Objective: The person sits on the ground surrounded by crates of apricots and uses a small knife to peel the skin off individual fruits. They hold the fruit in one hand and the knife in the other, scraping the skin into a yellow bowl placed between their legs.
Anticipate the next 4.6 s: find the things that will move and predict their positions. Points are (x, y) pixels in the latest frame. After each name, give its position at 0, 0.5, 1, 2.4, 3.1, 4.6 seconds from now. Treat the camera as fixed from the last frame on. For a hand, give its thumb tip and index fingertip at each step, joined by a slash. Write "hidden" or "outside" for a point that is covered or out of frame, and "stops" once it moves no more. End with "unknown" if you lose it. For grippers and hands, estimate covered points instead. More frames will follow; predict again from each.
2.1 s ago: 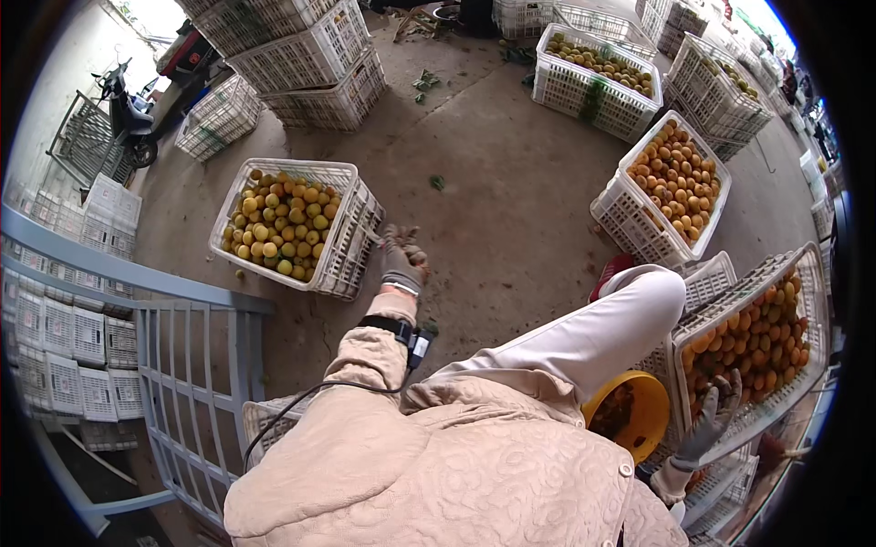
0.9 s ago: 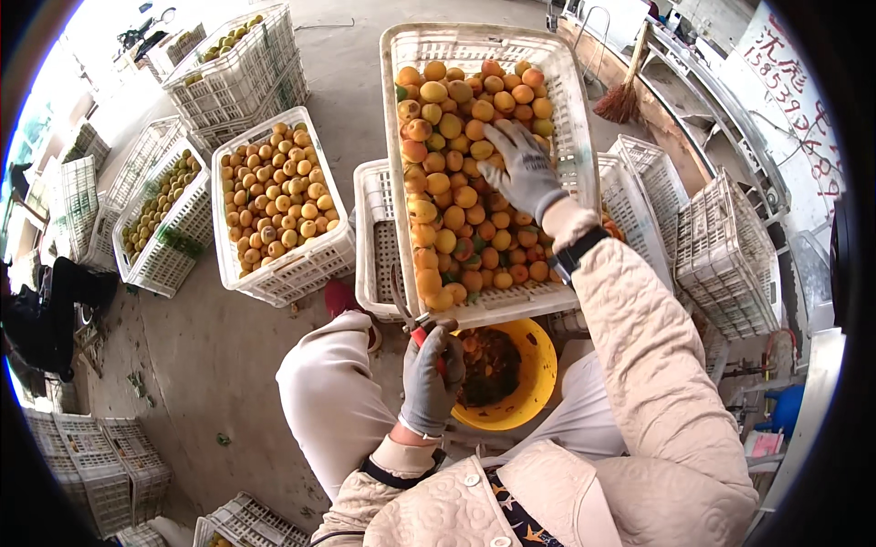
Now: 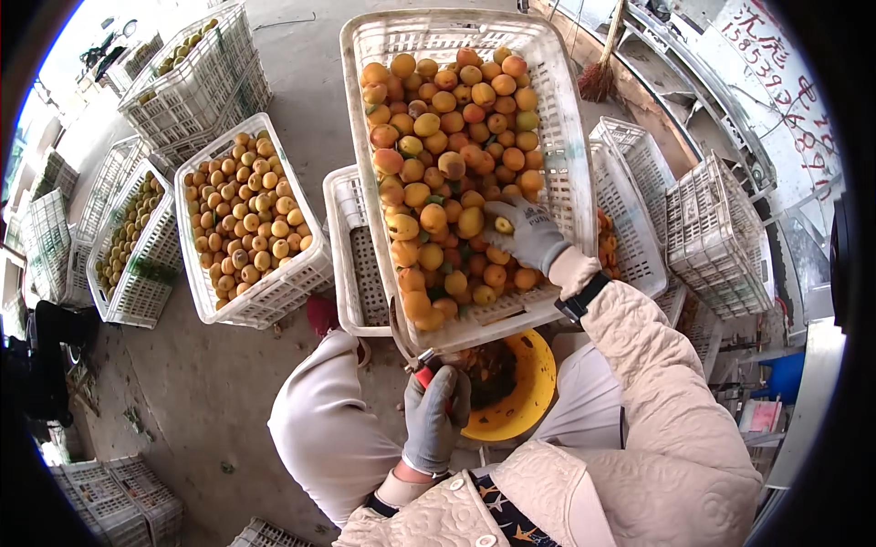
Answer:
small curved knife with red handle: (416, 364) (418, 362) (424, 365) (443, 360) (427, 362) (435, 358)
left hand: (445, 368)/(457, 362) (447, 368)/(456, 364) (451, 370)/(461, 365) (465, 362)/(472, 359) (451, 364)/(462, 361) (462, 364)/(471, 361)
right hand: (483, 232)/(487, 202) (412, 115)/(403, 98) (421, 132)/(417, 109) (670, 293)/(694, 263) (453, 87)/(470, 62) (469, 226)/(469, 197)

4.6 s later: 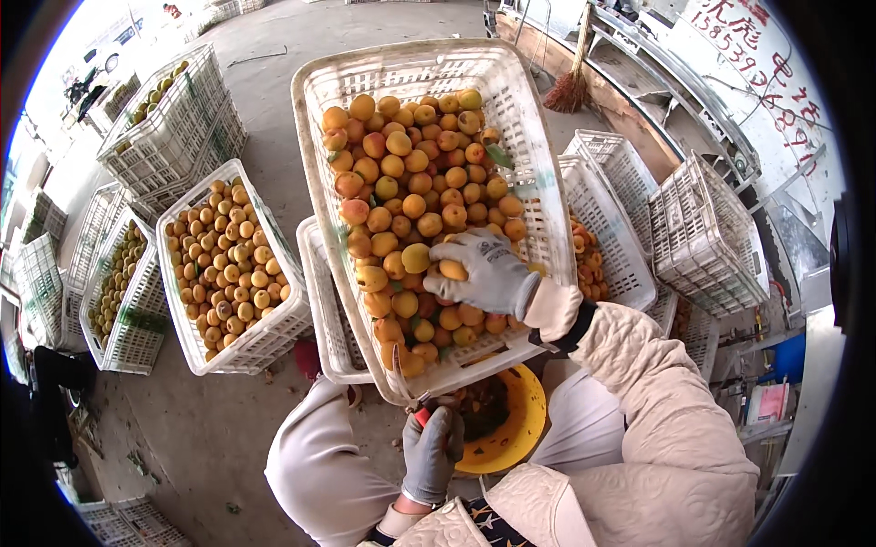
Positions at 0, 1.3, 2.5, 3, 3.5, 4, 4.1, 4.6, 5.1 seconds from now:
small curved knife with red handle: (416, 406) (443, 402) (421, 407) (404, 407) stops
left hand: (443, 410)/(452, 406) (468, 411)/(477, 407) (451, 414)/(462, 409) (431, 410)/(440, 405) stops
right hand: (441, 271)/(439, 240) (718, 327)/(731, 304) (439, 273)/(439, 237) (354, 117)/(372, 99) (371, 209)/(372, 186) (407, 159)/(414, 149) (378, 137)/(385, 125) (389, 220)/(391, 198) (411, 154)/(433, 132)

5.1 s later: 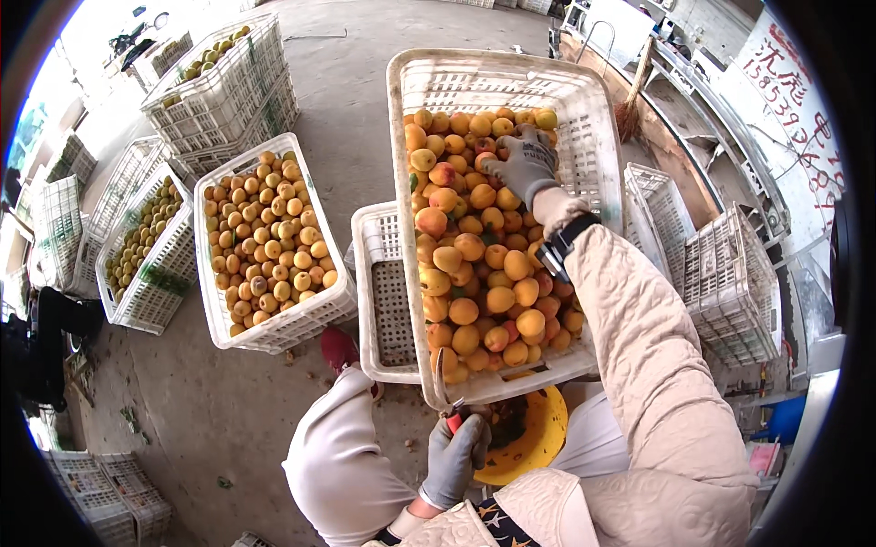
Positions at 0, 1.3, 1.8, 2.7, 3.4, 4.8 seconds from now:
small curved knife with red handle: (450, 412) (479, 403) (484, 420) (511, 441) (493, 426) (518, 435)
red-blushed apricot: hidden (597, 256) (531, 418) (543, 429) (542, 430) (537, 434)
left hand: (476, 417)/(485, 413) (495, 411)/(498, 413) (490, 428)/(499, 429) (520, 449)/(506, 450) (500, 436)/(491, 435) (522, 447)/(520, 447)
right hand: (483, 162)/(506, 144) (574, 252)/(579, 237) (532, 423)/(528, 406) (540, 438)/(531, 425) stops

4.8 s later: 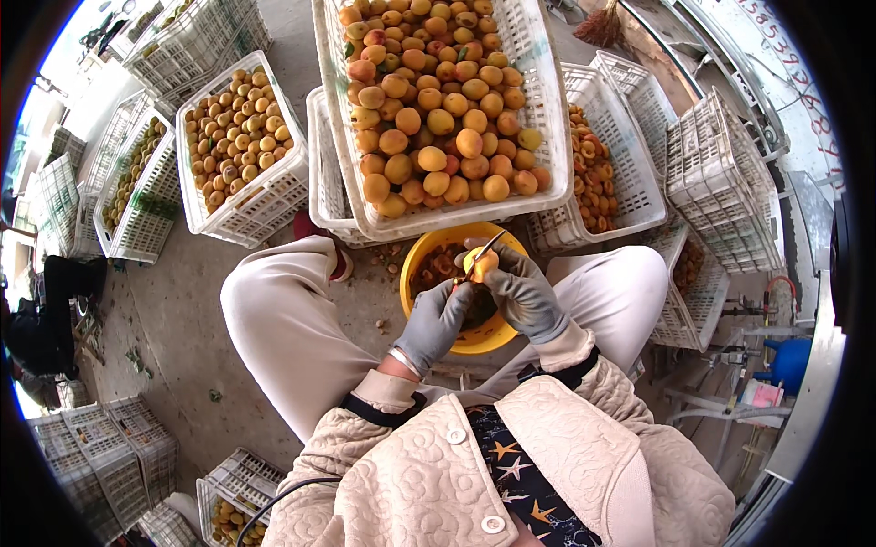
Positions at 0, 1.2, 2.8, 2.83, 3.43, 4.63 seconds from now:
small curved knife with red handle: (467, 276) (451, 302) (386, 226) (390, 226) (474, 251) (462, 237)
red-blushed apricot: (480, 264) hidden (412, 242) (417, 242) (489, 275) hidden
yellow-orange apricot: hidden hidden (454, 290) (454, 291) hidden (492, 242)
left hand: (470, 289)/(473, 296) (449, 308)/(435, 314) (384, 228)/(421, 234) (389, 229)/(424, 236) (479, 253)/(477, 244) (462, 248)/(471, 262)
right hand: (489, 271)/(474, 247) (464, 297)/(459, 283) (447, 305)/(448, 275) (447, 307)/(450, 278) (496, 252)/(484, 250) (511, 219)/(486, 236)

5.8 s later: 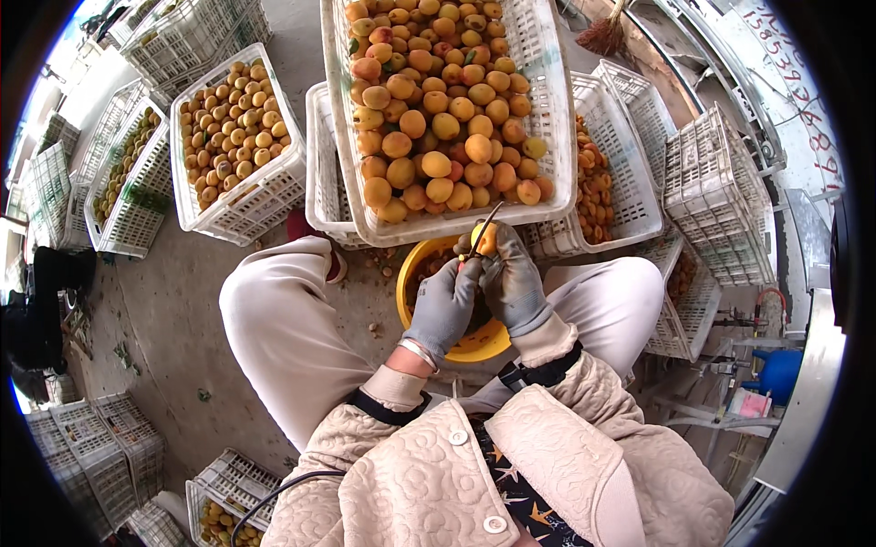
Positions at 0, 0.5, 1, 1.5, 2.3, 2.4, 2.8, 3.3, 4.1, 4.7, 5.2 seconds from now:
small curved knife with red handle: (472, 252) (465, 249) (463, 274) (455, 302) (453, 258) (446, 254) (417, 236) (426, 231) (387, 237) (422, 240) (454, 246)
yellow-orange apricot: (485, 239) (480, 238) (493, 259) hidden hidden hidden (446, 262) (450, 260) hidden hidden hidden
left hand: (474, 264)/(473, 271) (468, 266)/(472, 281) (469, 286)/(466, 297) (461, 308)/(443, 314) (468, 265)/(455, 261) (464, 257)/(454, 258) (428, 240)/(449, 238) (425, 236)/(445, 236) (406, 229)/(421, 260) (449, 242)/(457, 267) (475, 258)/(470, 255)
right hand: (510, 230)/(483, 231) (502, 234)/(475, 228) (495, 268)/(487, 243) (478, 302)/(474, 288) (472, 248)/(445, 264) (473, 247)/(450, 259) (464, 248)/(451, 243) (459, 263)/(451, 245) (439, 321)/(442, 297) (449, 328)/(453, 310) (459, 312)/(461, 297)

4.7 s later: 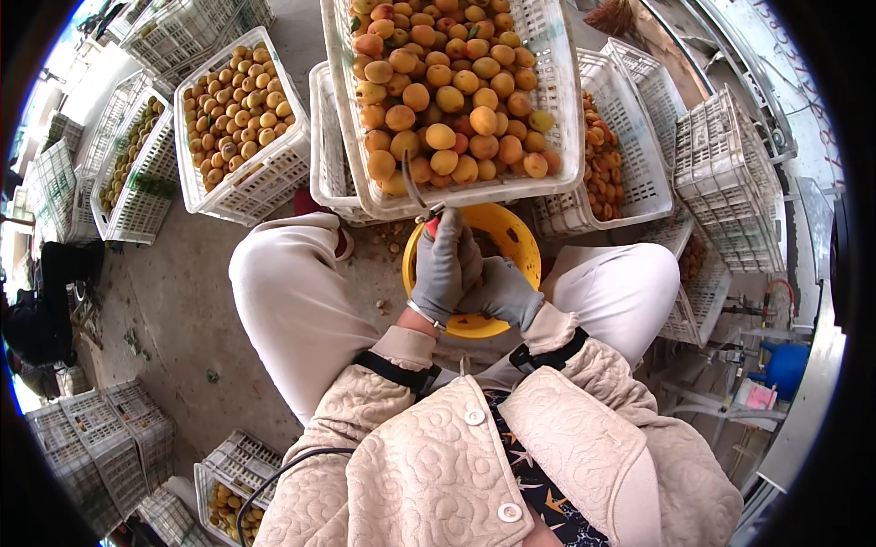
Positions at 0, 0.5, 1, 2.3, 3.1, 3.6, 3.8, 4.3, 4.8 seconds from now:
small curved knife with red handle: (427, 212) (461, 220) (469, 224) (486, 228) (483, 223) (487, 231) (485, 223) (480, 246) hidden
red-blushed apricot: hidden hidden hidden (503, 235) (508, 215) (499, 220) (497, 216) (504, 236) hidden
left hand: (455, 213)/(463, 240) (482, 231)/(478, 229) (479, 249)/(477, 244) (489, 240)/(488, 246) (486, 235)/(492, 238) (490, 244)/(489, 250) (483, 243)/(490, 252) (483, 262)/(482, 273) (480, 282)/(461, 289)
right hand: (456, 302)/(460, 285) (466, 287)/(469, 272) (531, 241)/(538, 214) (517, 214)/(496, 228) (528, 202)/(501, 205) (519, 208)/(494, 209) (515, 213)/(495, 205) (499, 250)/(494, 220) (487, 270)/(487, 266)

